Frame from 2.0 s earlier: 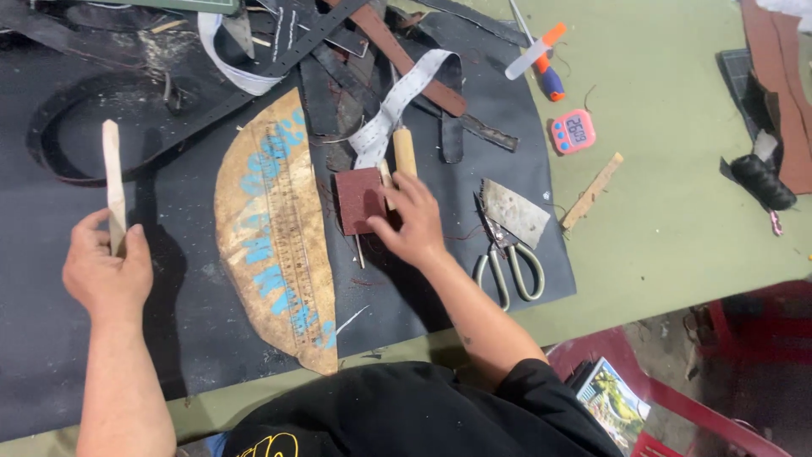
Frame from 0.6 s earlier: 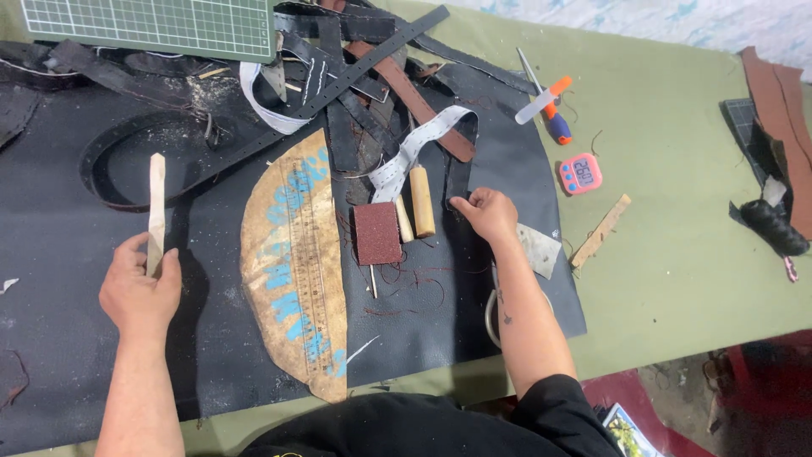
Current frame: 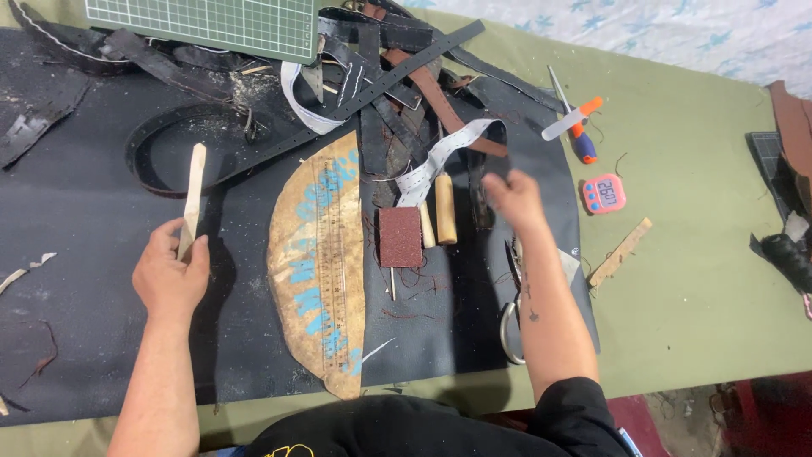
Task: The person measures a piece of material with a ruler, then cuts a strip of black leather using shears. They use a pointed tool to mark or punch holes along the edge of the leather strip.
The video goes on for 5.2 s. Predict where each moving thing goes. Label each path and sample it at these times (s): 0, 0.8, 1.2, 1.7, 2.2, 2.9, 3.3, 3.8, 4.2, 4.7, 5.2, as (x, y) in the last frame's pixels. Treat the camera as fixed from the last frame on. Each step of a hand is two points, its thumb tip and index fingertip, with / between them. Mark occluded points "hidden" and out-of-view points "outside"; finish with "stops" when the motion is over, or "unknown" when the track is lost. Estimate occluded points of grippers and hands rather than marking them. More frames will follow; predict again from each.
black leather strip with white backing: (480, 127) (559, 215) (444, 269) (370, 303) (224, 275) (247, 264) (259, 276) (263, 268) (265, 269) (260, 266) (256, 268)
narrow cream strip: (193, 201) (205, 195) (194, 200) (199, 218) stops
wooden-handled awl: (425, 218) (425, 218) (425, 218) (425, 218) (425, 218) (425, 218) (425, 218) (425, 218) (425, 218) (441, 208) (416, 276)
wooden-handled chisel: (444, 185) (444, 185) (444, 185) (444, 185) (444, 185) (444, 185) (444, 185) (444, 185) (444, 185) (461, 180) (453, 181)
reddish-brown sandpaper square: (401, 236) (401, 236) (401, 236) (401, 236) (385, 258) (390, 253) stops
white stitched strap: hidden (416, 179) (416, 179) (416, 179) (416, 179) (416, 179) (416, 179) (416, 179) (416, 179) (416, 179) (375, 172)
left hand: (200, 241)/(180, 224) (200, 242)/(192, 227) (200, 241)/(181, 230) (363, 303)/(368, 279) (33, 235)/(45, 217) (64, 235)/(50, 238) (376, 316)/(367, 275) (341, 284)/(342, 294) (339, 274)/(344, 281) (335, 282)/(341, 288) (338, 284)/(345, 281)
right hand: (490, 179)/(493, 191) (773, 228)/(749, 216) (465, 238)/(446, 248) (387, 274)/(377, 275) (379, 328)/(378, 338) (430, 291)/(420, 268) (401, 307)/(389, 267) (476, 280)/(475, 264) (445, 245)/(450, 230) (437, 231)/(454, 213) (425, 287)/(422, 277)

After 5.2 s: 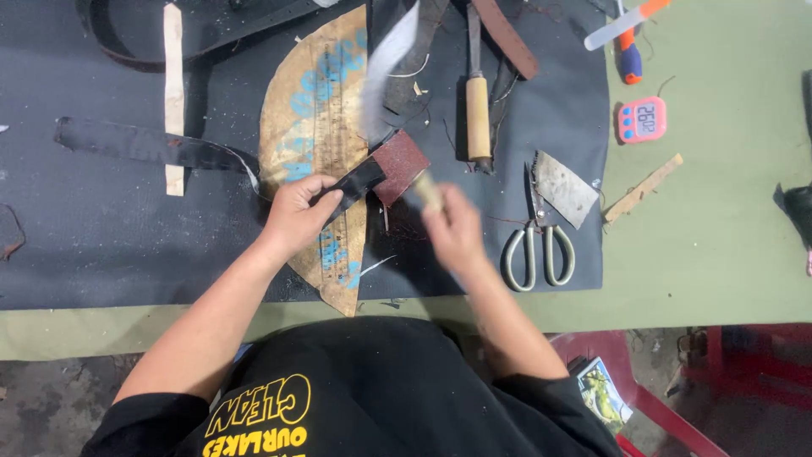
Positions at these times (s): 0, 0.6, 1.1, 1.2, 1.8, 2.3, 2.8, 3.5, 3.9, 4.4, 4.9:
wooden-handled awl: (425, 190) (384, 230) (374, 230) (374, 230) (384, 229) (375, 231) (367, 231) (371, 232) (387, 228) (392, 234) (423, 227)
white stitched strap: (387, 61) (354, 87) stops
left hand: (336, 193)/(344, 191) (324, 191)/(338, 190) (330, 198)/(343, 191) (331, 200)/(344, 191) (331, 204)/(343, 193) (334, 204)/(342, 192) (333, 201)/(337, 209) (346, 206)/(349, 215) (346, 209)/(354, 204) (338, 204)/(350, 190) (338, 203)/(348, 199)
right hand: (431, 207)/(429, 196) (387, 248)/(389, 233) (378, 244)/(376, 214) (378, 244)/(374, 212) (391, 243)/(384, 220) (376, 244)/(371, 221) (374, 235)/(360, 235) (380, 237)/(362, 234) (388, 237)/(381, 226) (394, 243)/(392, 240) (508, 235)/(525, 223)

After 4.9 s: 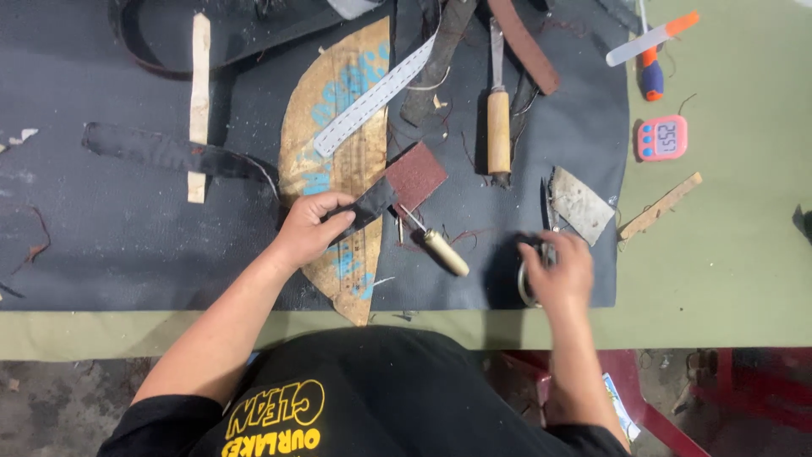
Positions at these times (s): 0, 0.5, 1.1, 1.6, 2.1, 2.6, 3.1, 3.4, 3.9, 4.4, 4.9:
black leather strip with white backing: (260, 171) (254, 172) (246, 173) (246, 168) (242, 193) (245, 224) (241, 227) (243, 227) (216, 232) (219, 239) (219, 239)
shears with pale green handles: (547, 239) (553, 251) (403, 292) (398, 285) (396, 291) (399, 293) (404, 301) (412, 299) (401, 303) (387, 313) (385, 310)
left hand: (353, 213)/(363, 209) (354, 217)/(359, 215) (342, 225)/(357, 208) (341, 226)/(353, 192) (345, 236)/(351, 174) (360, 233)/(373, 232) (370, 248)/(370, 259) (371, 269)/(374, 285) (310, 220)/(311, 214) (319, 224)/(326, 209) (318, 227)/(339, 211)
right hand: (521, 249)/(538, 237) (550, 284)/(559, 268) (426, 308)/(404, 311) (419, 302)/(399, 314) (419, 316)/(398, 317) (416, 321)/(399, 322) (424, 338)/(398, 315) (438, 326)/(406, 313) (428, 362)/(398, 315) (409, 363)/(395, 330) (410, 358)/(402, 335)

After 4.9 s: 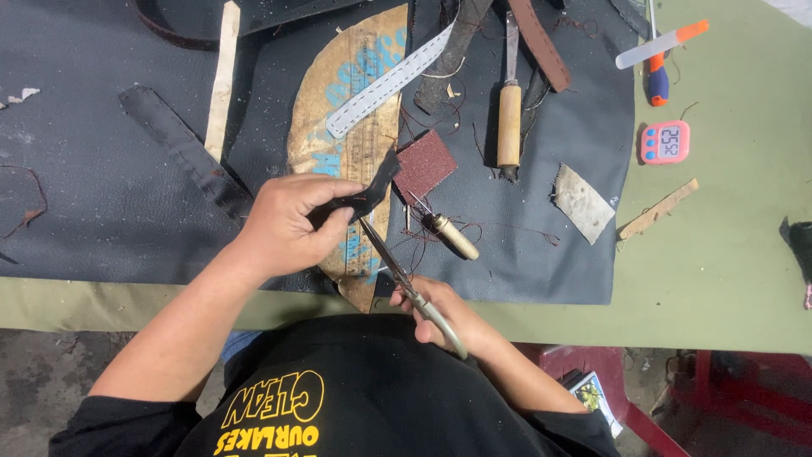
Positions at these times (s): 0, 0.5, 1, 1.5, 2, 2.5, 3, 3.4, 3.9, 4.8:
black leather strip with white backing: (241, 209) (248, 211) (250, 215) (253, 217) (250, 210) (248, 212) (254, 217) (251, 218) (252, 220) (261, 228)
wooden-handled awl: (447, 228) (447, 228) (447, 228) (447, 228) (447, 228) (447, 230) (420, 261) (418, 254) (419, 254) (411, 253)
shears with pale green handles: (409, 289) (408, 291) (413, 292) (415, 292) (490, 219) stops
left hand: (341, 205)/(363, 190) (365, 221)/(392, 182) (377, 229)/(373, 244) (385, 238)/(382, 247) (341, 216)/(358, 190) (354, 221)/(358, 213) (343, 225)/(370, 182) (340, 230)/(368, 185) (342, 231)/(372, 187) (377, 239)/(380, 177)
right hand: (427, 340)/(413, 319) (444, 350)/(401, 308) (445, 351)/(403, 310) (444, 346)/(403, 312) (471, 243)/(489, 229) (446, 247)/(462, 225) (422, 274)/(418, 252) (424, 269)/(418, 241) (425, 264)/(417, 239) (431, 261)/(405, 243)

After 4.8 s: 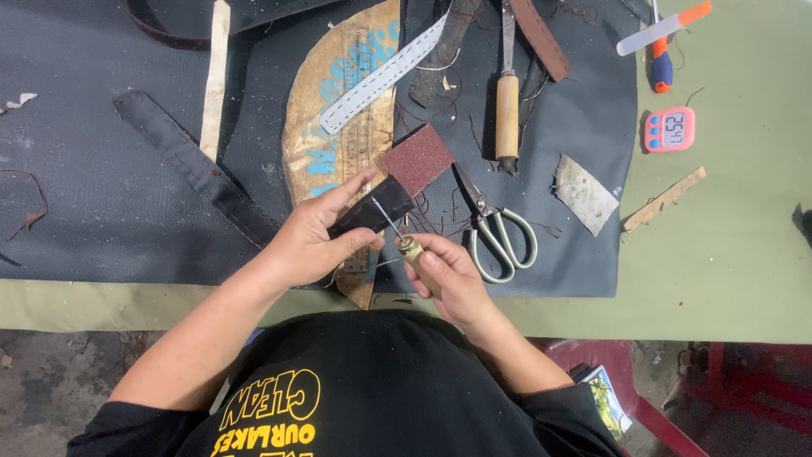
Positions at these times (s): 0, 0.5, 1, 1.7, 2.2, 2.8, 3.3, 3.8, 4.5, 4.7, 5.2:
black leather strip with white backing: (256, 225) (263, 230) (270, 234) (275, 233) (277, 236) (275, 240) (250, 226) (254, 226) stops
wooden-handled awl: (409, 248) (473, 220) (416, 226) (429, 263) (422, 251) (446, 206) (419, 235) (417, 243) (410, 244) (413, 241) (406, 245)
left hand: (372, 234)/(375, 171) (366, 244)/(376, 224) (373, 239)/(382, 224) (370, 220)/(353, 247) (376, 218)/(365, 242) (383, 207)/(378, 231) (327, 174)/(333, 197) (342, 211)/(355, 201) (354, 213)/(366, 205) (356, 213)/(367, 207) (359, 213)/(365, 216)
right hand: (427, 255)/(402, 238) (445, 231)/(446, 231) (391, 232)/(395, 224) (395, 245)/(396, 245) (397, 229)/(400, 232) (403, 213)/(401, 218) (385, 262)/(387, 241) (418, 256)/(412, 222) (413, 255)/(408, 225) (415, 252)/(412, 223) (411, 257)/(401, 232)

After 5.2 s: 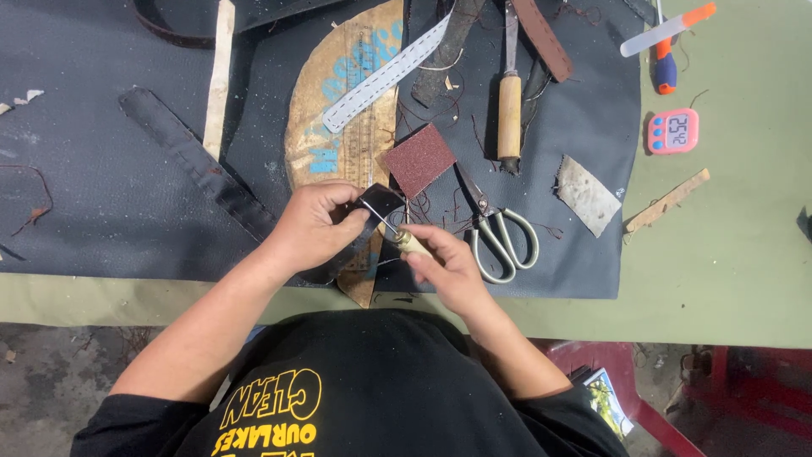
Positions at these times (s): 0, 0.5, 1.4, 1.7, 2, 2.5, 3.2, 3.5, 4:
black leather strip with white backing: (260, 225) (261, 226) (268, 228) (267, 225) (273, 232) (274, 234) (278, 237) (278, 236) (266, 233)
wooden-handled awl: (407, 242) (413, 233) (455, 213) (625, 193) (416, 235) (420, 227) (430, 226) (456, 208) (664, 200)
left hand: (361, 211)/(367, 214) (359, 216)/(370, 217) (374, 218)/(384, 227) (356, 228)/(358, 228) (375, 231)/(383, 227) (383, 236)/(390, 233) (391, 237)/(398, 239) (393, 227)/(381, 252) (353, 222)/(330, 242)
right hand: (413, 256)/(403, 231) (415, 247)/(412, 219) (473, 222)/(458, 219) (599, 197)/(588, 198) (398, 233)/(402, 224) (400, 225)/(401, 223) (404, 230)/(406, 229) (423, 218)/(425, 219) (609, 184)/(613, 190)

